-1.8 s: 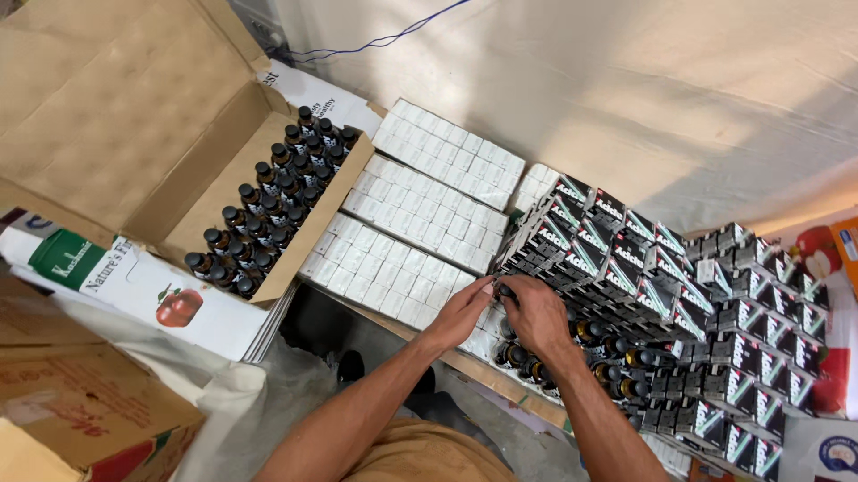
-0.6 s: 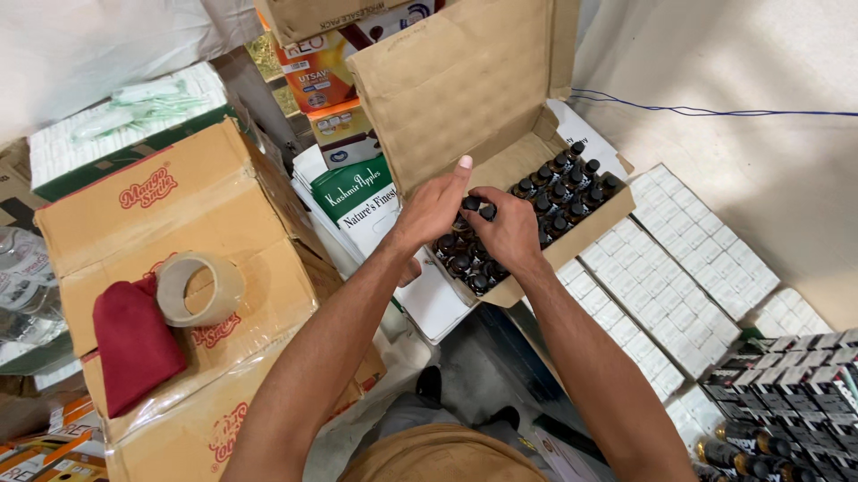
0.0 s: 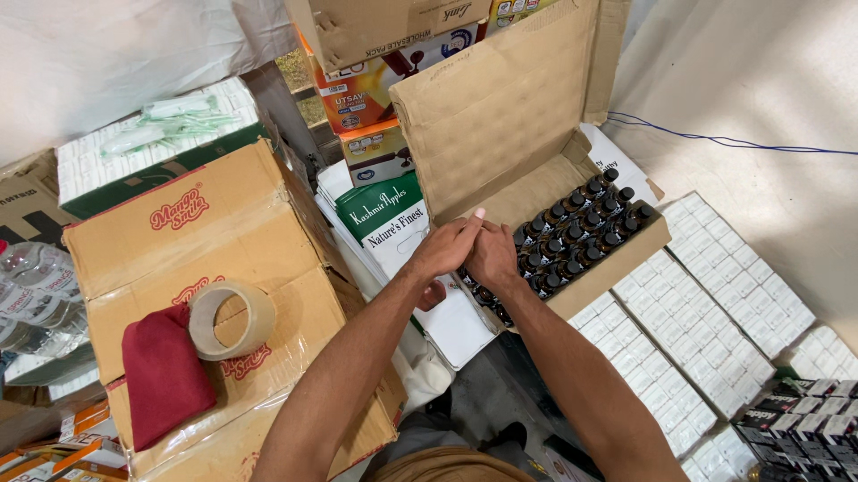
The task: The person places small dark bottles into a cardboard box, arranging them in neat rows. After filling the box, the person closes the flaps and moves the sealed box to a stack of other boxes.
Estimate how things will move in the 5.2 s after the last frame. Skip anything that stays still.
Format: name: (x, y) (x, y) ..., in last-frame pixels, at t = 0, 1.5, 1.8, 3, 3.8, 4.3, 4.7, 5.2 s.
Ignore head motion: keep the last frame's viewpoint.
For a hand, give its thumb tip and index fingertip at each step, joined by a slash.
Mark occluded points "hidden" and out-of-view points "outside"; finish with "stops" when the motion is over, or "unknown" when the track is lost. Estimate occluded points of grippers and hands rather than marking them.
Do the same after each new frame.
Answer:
small dark bottle with black cap: hidden hidden outside (731, 433) (532, 238) (489, 227) (483, 233) (484, 236)
left hand: (487, 208)/(476, 229) (743, 433)/(745, 436) outside (712, 437)/(737, 407) (531, 195)/(538, 218) (491, 183)/(489, 210) (486, 185)/(482, 211) (516, 189)/(513, 200)
right hand: (462, 248)/(462, 237) (779, 458)/(771, 438) outside (765, 432)/(769, 416) (534, 235)/(534, 216) (485, 230)/(482, 217) (482, 233)/(478, 221) (531, 201)/(523, 187)

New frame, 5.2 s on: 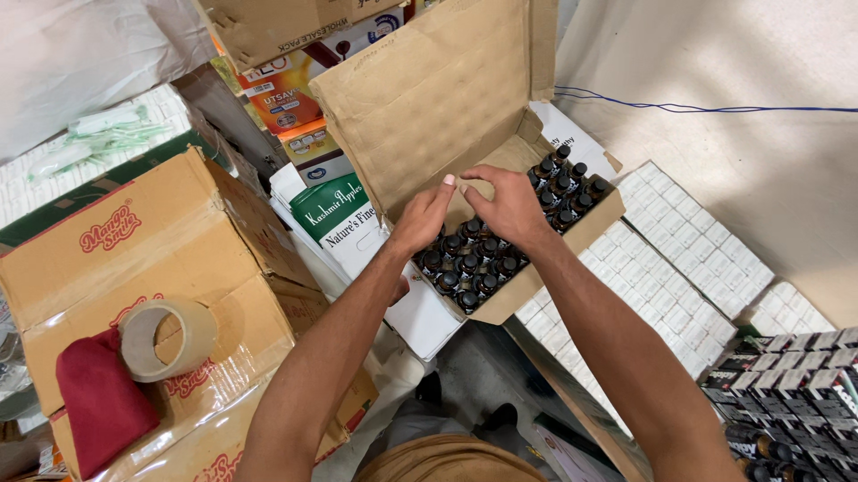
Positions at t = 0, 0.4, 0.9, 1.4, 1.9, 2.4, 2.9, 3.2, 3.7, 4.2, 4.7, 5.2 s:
small dark bottle with black cap: hidden hidden hidden outside (772, 480) (761, 443) (652, 341) (561, 272) (472, 195) (458, 206) stops
left hand: (449, 176)/(455, 187) (540, 247)/(542, 228) (643, 356)/(657, 344) (741, 461)/(749, 445) outside/(742, 452) (749, 428)/(744, 419) (634, 326)/(640, 321) (535, 242)/(553, 253) (441, 147)/(461, 170) (446, 151)/(456, 177) (438, 163)/(451, 188) (477, 157)/(486, 149)
right hand: (468, 186)/(459, 173) (565, 251)/(560, 235) (692, 397)/(685, 378) outside/(805, 468) outside/(783, 458) (793, 442)/(803, 430) (679, 347)/(688, 320) (577, 280)/(582, 253) (469, 197)/(471, 181) (453, 207)/(453, 193) (455, 214)/(451, 195) (498, 201)/(498, 184)

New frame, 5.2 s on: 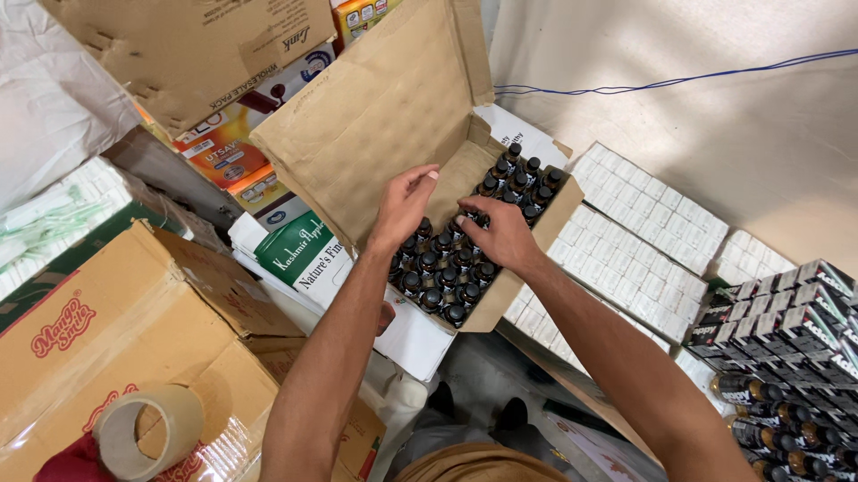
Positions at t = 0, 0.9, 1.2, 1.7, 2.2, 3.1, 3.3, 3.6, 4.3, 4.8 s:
small dark bottle with black cap: hidden hidden (782, 396) (782, 396) (743, 383) (539, 255) (492, 219) (451, 191) (436, 205) (440, 208)
left hand: (433, 175)/(440, 165) (640, 324)/(650, 320) (730, 380)/(728, 377) (787, 376)/(773, 374) (752, 374)/(745, 358) (534, 228)/(547, 235) (469, 193)/(482, 193) (434, 163)/(446, 172) (421, 172)/(432, 209) (429, 157)/(441, 169)
right hand: (462, 214)/(458, 196) (690, 383)/(694, 362) (795, 426)/(811, 407) (810, 408)/(813, 392) (743, 389)/(764, 371) (557, 261)/(561, 237) (504, 223)/(508, 204) (450, 193)/(451, 176) (437, 208)/(432, 194) (456, 182)/(449, 169)

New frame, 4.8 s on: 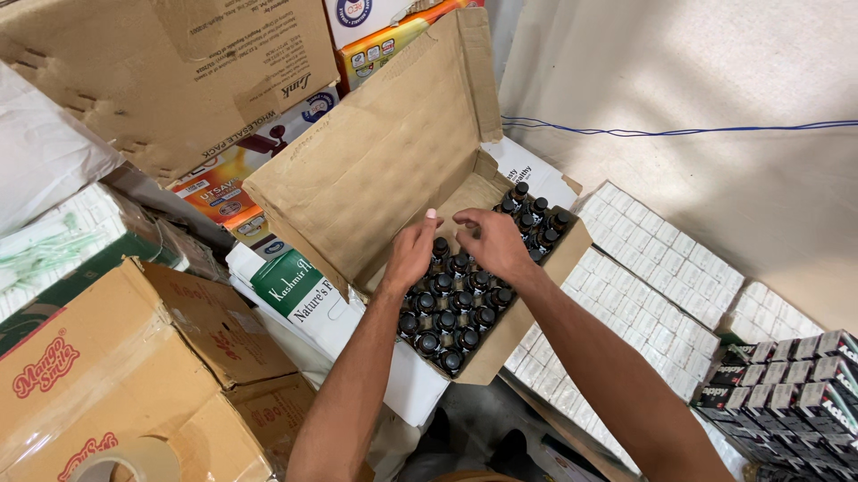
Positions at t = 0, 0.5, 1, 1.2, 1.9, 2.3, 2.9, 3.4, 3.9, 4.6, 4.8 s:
small dark bottle with black cap: hidden hidden hidden outside outside outside (591, 327) (485, 231) (460, 227) stops
left hand: (430, 210)/(443, 218) (538, 275)/(546, 270) (684, 418)/(684, 415) (737, 465)/(734, 464) outside (738, 465)/(733, 474) (563, 328)/(558, 311) (441, 219)/(458, 225) (416, 195)/(437, 205) (444, 221)/(454, 219) (482, 241)/(491, 243)
right hand: (458, 232)/(451, 217) (556, 304)/(554, 290) (692, 438)/(691, 425) outside outside outside (616, 339)/(621, 318) (496, 227)/(503, 210) (458, 227)/(459, 213) (479, 241)/(477, 230) (513, 289)/(510, 279)

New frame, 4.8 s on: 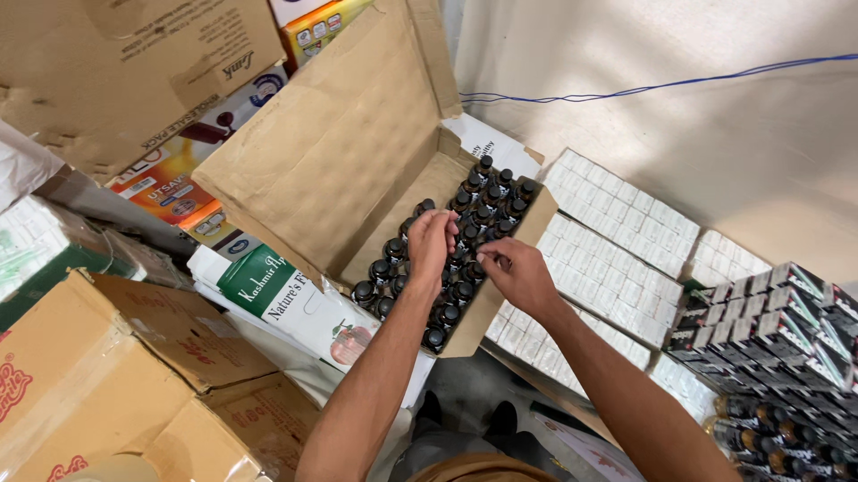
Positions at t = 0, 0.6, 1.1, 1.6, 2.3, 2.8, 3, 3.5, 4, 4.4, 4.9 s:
small dark bottle with black cap: hidden (718, 426) (718, 426) (717, 425) (630, 329) (492, 203) (457, 182) (439, 190) stops
left hand: (447, 214)/(457, 216) (633, 361)/(635, 365) (745, 448)/(740, 441) (763, 450)/(749, 425) (638, 324)/(640, 328) (486, 188)/(476, 192) (437, 156)/(439, 166) (419, 164)/(425, 182) (434, 164)/(437, 169) (504, 225)/(511, 226) (654, 357)/(654, 360)
right hand: (482, 258)/(478, 249) (653, 396)/(647, 387) (795, 467)/(793, 442) (766, 450)/(771, 429) (681, 336)/(694, 332) (508, 209)/(515, 190) (464, 185)/(466, 165) (438, 190)/(436, 177) (453, 182)/(448, 164) (527, 265)/(528, 247) (676, 391)/(676, 373)

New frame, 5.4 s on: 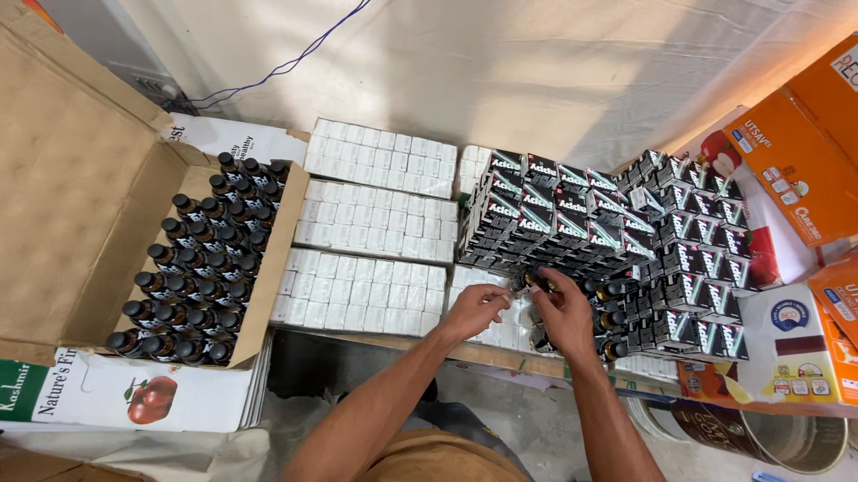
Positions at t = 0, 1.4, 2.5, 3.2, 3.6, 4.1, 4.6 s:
small dark bottle with black cap: (535, 281) (357, 212) (183, 177) (194, 179) stops
left hand: (505, 300)/(510, 296) (329, 205)/(333, 203) (125, 147)/(169, 169) (143, 146)/(160, 146) (271, 175)/(280, 189) (457, 278)/(461, 274) (539, 325)/(547, 319)
right hand: (537, 286)/(542, 269) (357, 194)/(362, 176) (184, 175)/(181, 169) (175, 154)/(172, 140) (296, 189)/(294, 176) (507, 287)/(507, 277) (570, 329)/(568, 316)

